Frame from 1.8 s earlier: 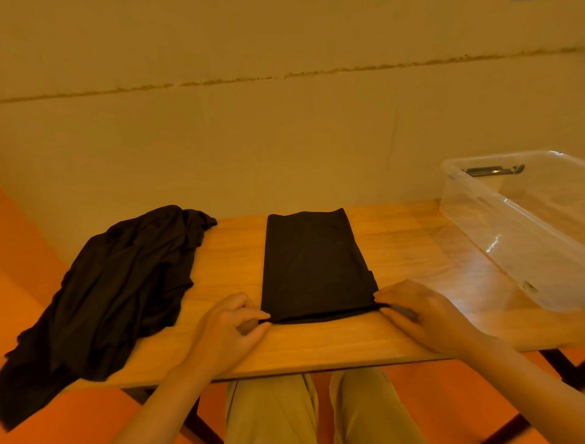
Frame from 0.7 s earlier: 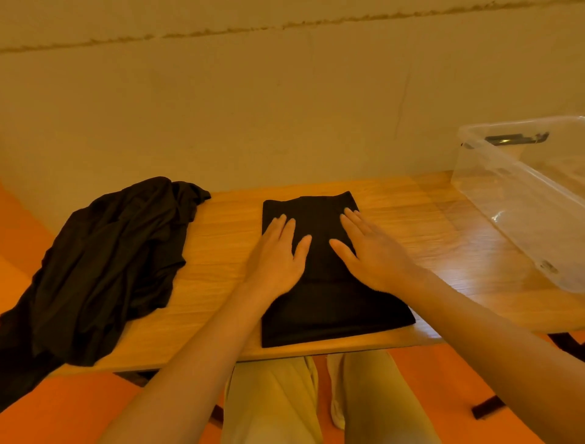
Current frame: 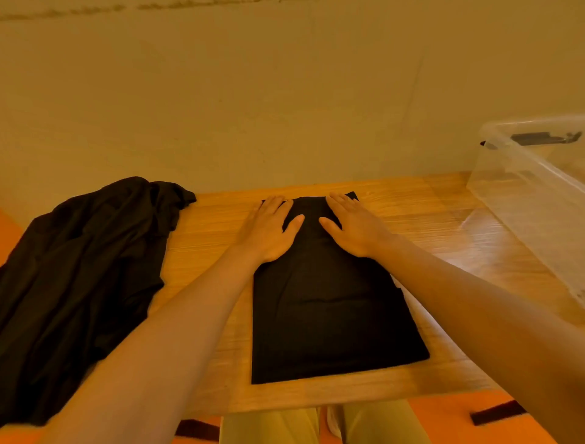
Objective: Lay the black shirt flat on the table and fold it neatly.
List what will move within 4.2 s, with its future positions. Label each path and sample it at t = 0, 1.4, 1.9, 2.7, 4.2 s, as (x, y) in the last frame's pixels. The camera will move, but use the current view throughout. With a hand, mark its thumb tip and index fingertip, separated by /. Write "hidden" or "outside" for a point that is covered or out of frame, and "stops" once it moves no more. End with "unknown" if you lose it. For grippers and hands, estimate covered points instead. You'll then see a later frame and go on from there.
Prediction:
black sleeveless shirt: (327, 291) (329, 288) (337, 318) (343, 300) (333, 286)
left hand: (302, 215)/(290, 196) (291, 372)/(296, 323) (280, 416)/(284, 379) (269, 283)/(271, 272) (329, 310)/(306, 267)
right hand: (320, 218)/(327, 194) (389, 382)/(365, 323) (407, 412)/(382, 362) (419, 283)/(415, 281) (359, 317)/(363, 264)

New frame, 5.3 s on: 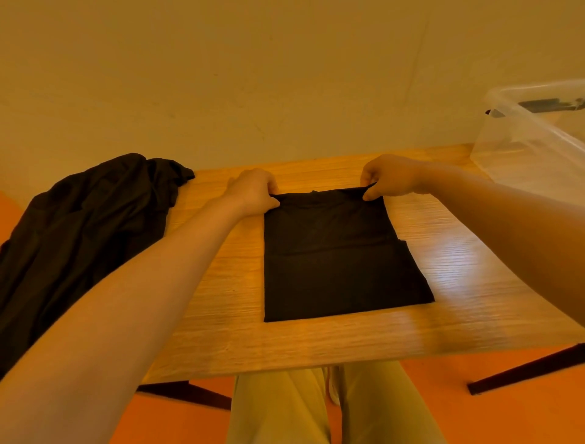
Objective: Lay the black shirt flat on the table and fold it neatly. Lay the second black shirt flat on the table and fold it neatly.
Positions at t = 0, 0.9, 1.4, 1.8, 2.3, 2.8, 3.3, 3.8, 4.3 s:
black sleeveless shirt: (336, 256) (344, 287) (349, 295) (339, 288) (360, 267) (477, 252) (554, 260) (570, 264) (583, 272)
left hand: (279, 199)/(275, 191) (282, 305)/(282, 295) (295, 296)/(296, 286) (341, 296)/(325, 242) (333, 256)/(327, 229) (430, 264)/(436, 229) (490, 261)/(507, 234) (504, 266)/(519, 236) (453, 253)/(455, 220)
right hand: (363, 196)/(362, 187) (413, 284)/(405, 270) (408, 290)/(396, 268) (355, 296)/(341, 249) (379, 299)/(363, 258) (461, 289)/(471, 252) (526, 294)/(541, 262) (545, 305)/(554, 267) (469, 263)/(473, 230)

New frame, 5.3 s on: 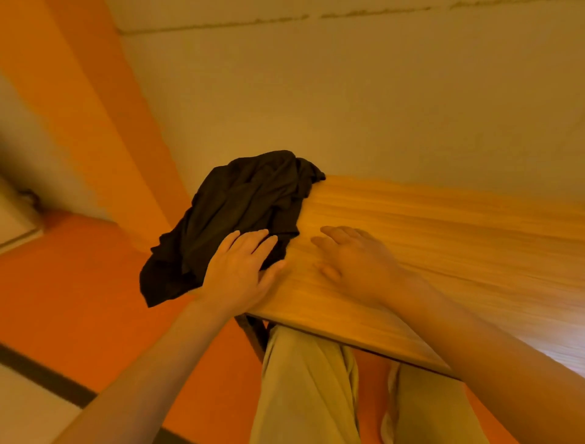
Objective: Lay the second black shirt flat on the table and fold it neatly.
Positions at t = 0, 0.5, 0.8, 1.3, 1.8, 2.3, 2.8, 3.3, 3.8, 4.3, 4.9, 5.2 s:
black sleeveless shirt: (245, 206) (248, 205) (247, 208) (250, 214) (250, 205) (256, 208) (261, 209) (260, 209) (252, 203) stops
left hand: (283, 261)/(272, 242) (192, 264)/(192, 258) (207, 259)/(207, 251) (208, 235)/(217, 232) (236, 229)/(239, 227) (213, 242)/(216, 231) (167, 214)/(173, 205) (188, 210)/(188, 205) (247, 233)/(254, 235) (260, 248)/(266, 230) (266, 241)/(266, 224) (266, 246)/(266, 210)
right hand: (314, 259)/(308, 231) (226, 256)/(219, 226) (224, 246)/(219, 242) (258, 224)/(248, 211) (230, 251)/(237, 236) (277, 216)/(270, 213) (315, 209)/(299, 197) (310, 217)/(302, 203) (286, 230)/(278, 220) (278, 239)/(276, 231) (276, 238)/(268, 228) (268, 248)/(263, 225)

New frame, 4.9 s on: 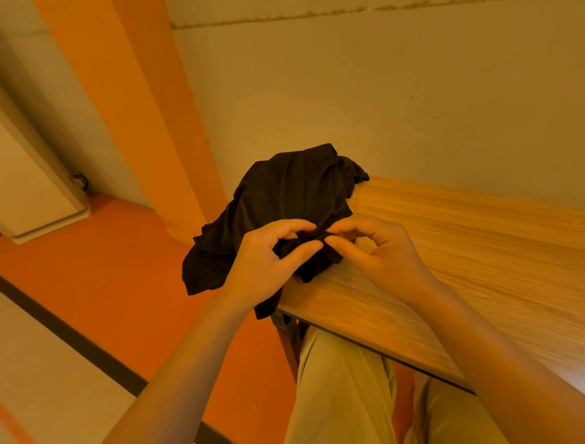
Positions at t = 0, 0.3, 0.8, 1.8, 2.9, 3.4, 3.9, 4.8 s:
black sleeveless shirt: (285, 200) (287, 197) (288, 204) (294, 214) (303, 211) (335, 229) (435, 121) outside
left hand: (317, 241)/(317, 223) (315, 247)/(318, 209) (295, 235)/(301, 227) (277, 271)/(278, 241) (305, 237)/(306, 235) (379, 181)/(379, 182) outside outside
right hand: (329, 238)/(321, 227) (317, 248)/(314, 224) (330, 238)/(327, 223) (365, 221)/(362, 205) (370, 240)/(372, 231) (410, 199)/(404, 196) outside/(556, 2) outside

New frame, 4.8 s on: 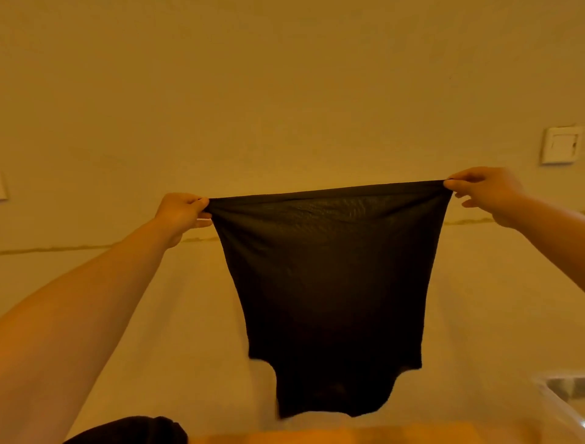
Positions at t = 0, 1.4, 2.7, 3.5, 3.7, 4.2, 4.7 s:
black sleeveless shirt: (334, 293) outside outside outside outside outside outside
left hand: (204, 201)/(209, 204) outside outside outside/(234, 440) outside/(232, 441) outside unknown

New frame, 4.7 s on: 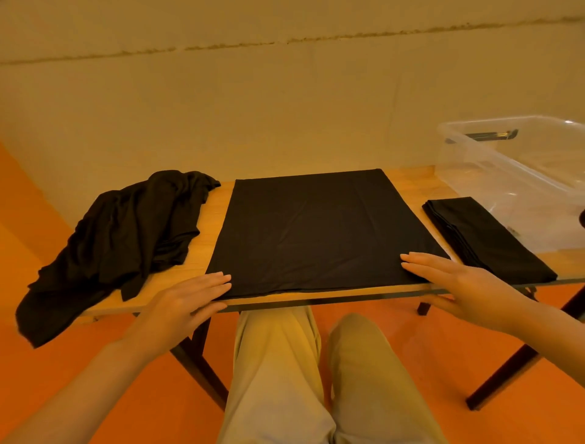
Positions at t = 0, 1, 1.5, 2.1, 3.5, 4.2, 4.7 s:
black sleeveless shirt: (318, 233) (315, 223) (310, 230) (310, 204) (308, 202) (315, 235) (318, 251)
left hand: (226, 305)/(233, 284) (196, 278)/(207, 264) (189, 282)/(205, 268) (194, 185)/(198, 176) (269, 205)/(256, 192) (277, 215)/(263, 197) (274, 230)/(259, 210)
right hand: (417, 300)/(398, 256) (453, 262)/(446, 255) (485, 264)/(447, 253) (430, 163)/(416, 165) (350, 191)/(349, 185) (346, 211)/(348, 194) (350, 221)/(353, 203)

